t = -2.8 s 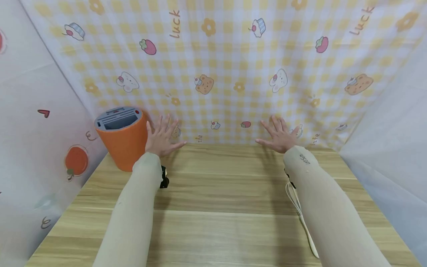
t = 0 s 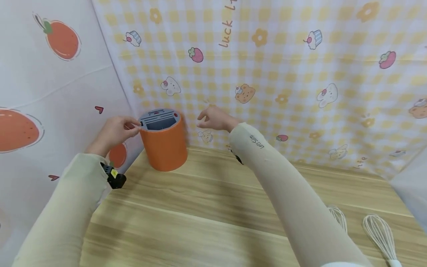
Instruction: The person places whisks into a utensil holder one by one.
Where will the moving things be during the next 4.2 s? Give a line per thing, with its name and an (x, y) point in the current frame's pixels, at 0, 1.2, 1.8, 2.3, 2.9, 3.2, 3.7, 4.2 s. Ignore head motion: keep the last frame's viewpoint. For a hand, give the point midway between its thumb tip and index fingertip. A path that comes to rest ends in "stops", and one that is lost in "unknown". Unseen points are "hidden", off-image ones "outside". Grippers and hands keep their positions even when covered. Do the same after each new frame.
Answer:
orange utensil holder with gray top: (164, 140) (164, 140) (169, 141) (177, 145) (192, 152) (200, 155) (217, 162) (234, 167)
left hand: (137, 128) (141, 128) (146, 129) (154, 132) (170, 138) (177, 140) (195, 146) (213, 151)
right hand: (195, 123) (170, 124) (174, 127) (183, 131) (199, 138) (207, 142) (226, 150) (246, 159)

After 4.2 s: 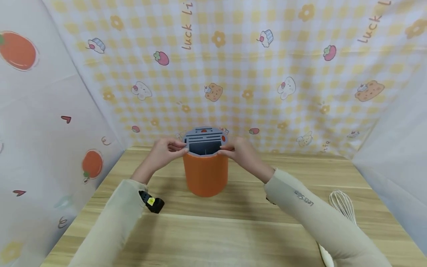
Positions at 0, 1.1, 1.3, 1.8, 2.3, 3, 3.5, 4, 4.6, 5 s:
orange utensil holder with gray top: (206, 162) (248, 183) (251, 187) (252, 196) stops
white whisk: (322, 248) (322, 248) (322, 248) (322, 248) (322, 248) (322, 248) (322, 248) (322, 248) (314, 212) (316, 207)
left hand: (184, 149) (226, 172) (229, 178) (229, 189) stops
right hand: (216, 153) (266, 182) (271, 190) (274, 200) (299, 189) (320, 213) (325, 227) (320, 230) (318, 231) (320, 225)

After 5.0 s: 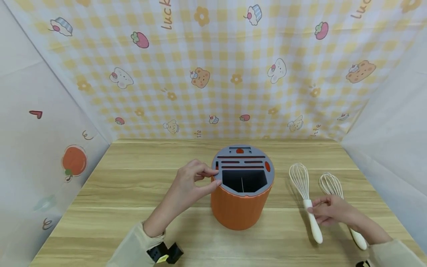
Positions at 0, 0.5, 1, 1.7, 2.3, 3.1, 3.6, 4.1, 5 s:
white whisk: (307, 202) (305, 193) (304, 189) (288, 173) (255, 152) (216, 158) (217, 173) (222, 178) (227, 185)
right hand: (310, 211) (305, 203) (302, 195) (285, 178) (254, 161) (221, 166) (221, 179) (225, 183) (235, 173)

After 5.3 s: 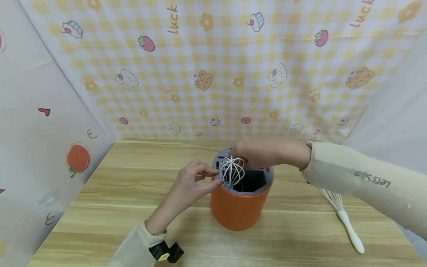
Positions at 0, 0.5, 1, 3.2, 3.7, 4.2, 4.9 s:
white whisk: (230, 182) (240, 184) (242, 187) stops
right hand: (238, 169) (242, 165) (275, 162) unknown

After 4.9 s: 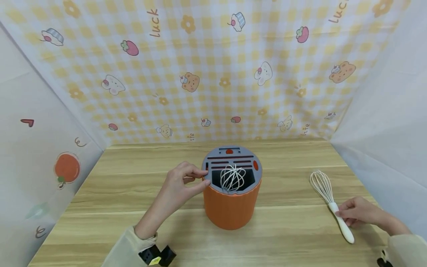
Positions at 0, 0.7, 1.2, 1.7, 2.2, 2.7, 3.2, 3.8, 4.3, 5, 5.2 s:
white whisk: (332, 205) (327, 195) (322, 185) (311, 181) (295, 179) (276, 170) (255, 154) (240, 147) (234, 155) (232, 171) (231, 173)

